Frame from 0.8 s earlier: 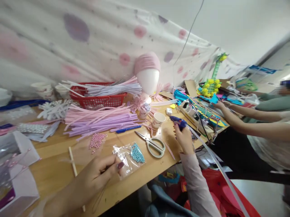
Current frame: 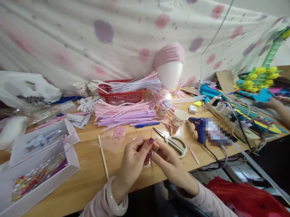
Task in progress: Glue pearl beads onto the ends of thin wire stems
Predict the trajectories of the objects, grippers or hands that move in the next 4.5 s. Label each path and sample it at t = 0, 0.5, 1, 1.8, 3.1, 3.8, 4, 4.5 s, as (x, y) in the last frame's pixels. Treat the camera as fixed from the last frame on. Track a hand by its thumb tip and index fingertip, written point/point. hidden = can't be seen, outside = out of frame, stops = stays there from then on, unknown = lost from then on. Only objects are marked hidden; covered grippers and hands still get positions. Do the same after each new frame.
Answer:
wire stems with blue pearls: (150, 157) (139, 142) (130, 149) (130, 149) (135, 145) (130, 162) (130, 162) (127, 163)
left hand: (155, 137)/(156, 149) (124, 143)/(124, 134) (121, 136)/(119, 144) (119, 137)/(117, 147) (118, 140)/(119, 138) (119, 144)/(121, 139) (117, 140)/(117, 144) (118, 141)/(116, 145)
right hand: (148, 150)/(149, 154) (146, 141)/(148, 148) (136, 150)/(137, 156) (134, 151)/(137, 158) (138, 148)/(137, 149) (137, 155)/(137, 164) (136, 156)/(138, 165) (133, 158)/(135, 167)

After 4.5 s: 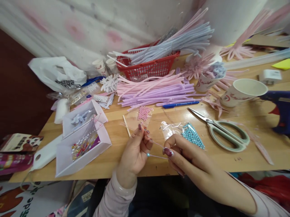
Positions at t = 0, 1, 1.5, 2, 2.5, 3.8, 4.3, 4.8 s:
wire stems with blue pearls: (158, 152) (161, 149) (161, 150) (161, 149) (161, 149) (157, 139) (129, 163) (114, 142)
left hand: (145, 124)/(143, 129) (148, 131)/(148, 136) (150, 134)/(151, 136) (152, 135)/(153, 136) (150, 135)/(150, 135) (159, 137)/(163, 138) (133, 147)/(138, 149) (116, 140)/(120, 139)
right hand: (167, 149)/(171, 160) (169, 146)/(175, 158) (169, 146)/(174, 158) (169, 146)/(174, 158) (169, 147)/(172, 157) (163, 146)/(162, 151) (174, 135)/(168, 135) (171, 145)/(165, 138)

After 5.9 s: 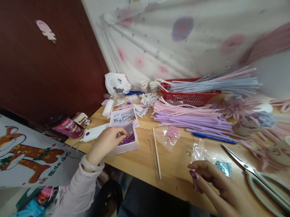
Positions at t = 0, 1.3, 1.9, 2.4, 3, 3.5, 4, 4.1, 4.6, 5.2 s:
bunch of wire stems with pink pearls: (129, 127) (125, 120) (163, 139) (177, 152) (200, 148) (210, 147) (217, 152) (215, 153) (208, 151) (228, 153)
few wire stems with pink pearls: hidden hidden hidden hidden hidden (118, 120) (197, 176) (200, 175) (198, 164) (197, 154)
left hand: (124, 135)/(127, 137) (124, 119)/(125, 122) (164, 134)/(163, 138) (180, 150)/(178, 150) (126, 129)/(131, 126) (120, 121)/(122, 122) (198, 173)/(193, 174) (204, 181)/(201, 181) (168, 177)/(175, 175) (196, 166)/(203, 163)
right hand: (194, 173)/(189, 170) (173, 167)/(169, 170) (166, 152)/(163, 151) (181, 153)/(178, 162) (201, 154)/(197, 161) (209, 152)/(204, 156) (216, 159)/(207, 166) (217, 161)/(209, 169) (208, 159)/(198, 165) (228, 157)/(215, 161)

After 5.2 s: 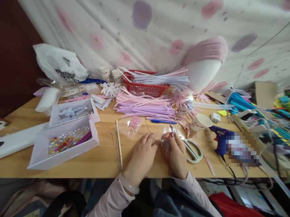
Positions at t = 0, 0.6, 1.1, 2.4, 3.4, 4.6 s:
bunch of wire stems with pink pearls: (171, 131) (154, 135) (164, 133) hidden (165, 131) (161, 132)
few wire stems with pink pearls: (153, 136) (143, 140) (140, 145) stops
single thin wire stem: hidden hidden hidden (70, 126) (59, 123) (138, 159)
left hand: (152, 147)/(158, 142) (139, 154)/(147, 148) (131, 157)/(141, 154) (73, 127)/(71, 131) (60, 121)/(57, 121) (140, 150)/(136, 146)
right hand: (171, 133)/(164, 138) (151, 139)/(152, 148) (161, 137)/(156, 145) unknown

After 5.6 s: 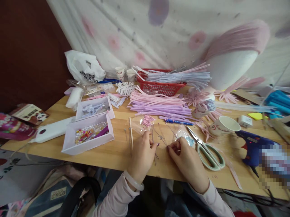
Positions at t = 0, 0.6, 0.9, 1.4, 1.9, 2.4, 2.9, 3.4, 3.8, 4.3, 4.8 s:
bag of pink pearl beads: (147, 122) (147, 122) (147, 122) (147, 122) (147, 122) (147, 122) (147, 122) (147, 122) (147, 122) (147, 122) (140, 110)
bunch of wire stems with pink pearls: (174, 134) (178, 134) (177, 135) (177, 133) (174, 131) (175, 133) (176, 132) (177, 133) (178, 133) (182, 134) (184, 135)
few wire stems with pink pearls: (158, 140) (158, 140) (158, 140) (158, 140) (158, 140) (158, 140) (158, 140) (152, 139) (157, 137) (162, 139) (162, 139)
single thin wire stem: hidden hidden hidden (126, 152) hidden hidden hidden (114, 149) stops
left hand: (156, 144)/(154, 136) (168, 139)/(170, 147) (168, 140)/(170, 148) (125, 152)/(125, 158) (118, 147)/(117, 155) (116, 145)/(113, 151) (118, 148)/(118, 151) (163, 162)/(160, 150) (166, 161)/(164, 146) (144, 141)/(152, 134) (136, 105)/(138, 109)
right hand: (169, 146)/(176, 150) (173, 144)/(186, 149) (171, 146)/(184, 151) (163, 146)/(176, 151) (162, 143)/(173, 149) (163, 143)/(174, 150) (164, 143)/(175, 151) (165, 143)/(176, 151) (166, 143)/(176, 151) (170, 142)/(180, 150) (173, 142)/(182, 151)

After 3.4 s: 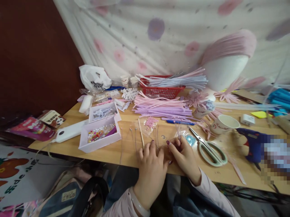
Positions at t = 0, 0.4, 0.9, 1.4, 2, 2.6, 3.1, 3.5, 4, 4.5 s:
bag of pink pearl beads: (150, 123) (150, 123) (150, 123) (143, 112) (137, 113) (132, 113) stops
bag of blue pearl beads: (188, 139) (188, 139) (188, 139) (188, 139) (188, 139) (184, 137) (182, 135) (181, 135) (184, 135) (186, 135)
bunch of wire stems with pink pearls: (178, 131) (179, 131) (183, 131) (185, 132) (187, 132) (193, 132) (199, 132) (202, 131) (201, 132) (199, 132)
few wire stems with pink pearls: (155, 137) (160, 136) (164, 137) (164, 137) (164, 137) (164, 137) (164, 137) (163, 135) (165, 131) (165, 133)
left hand: (167, 159)/(163, 148) (169, 158)/(167, 145) (148, 139)/(155, 133) (140, 107)/(142, 111) (139, 90)/(138, 88) (176, 166)/(173, 148) (178, 157)/(169, 140) (161, 146)/(163, 148) (162, 134)/(162, 135) (163, 131)/(160, 132)
right hand: (168, 140)/(178, 148) (168, 141)/(178, 148) (172, 139)/(181, 147) (175, 140)/(183, 147) (176, 139)/(184, 146) unknown

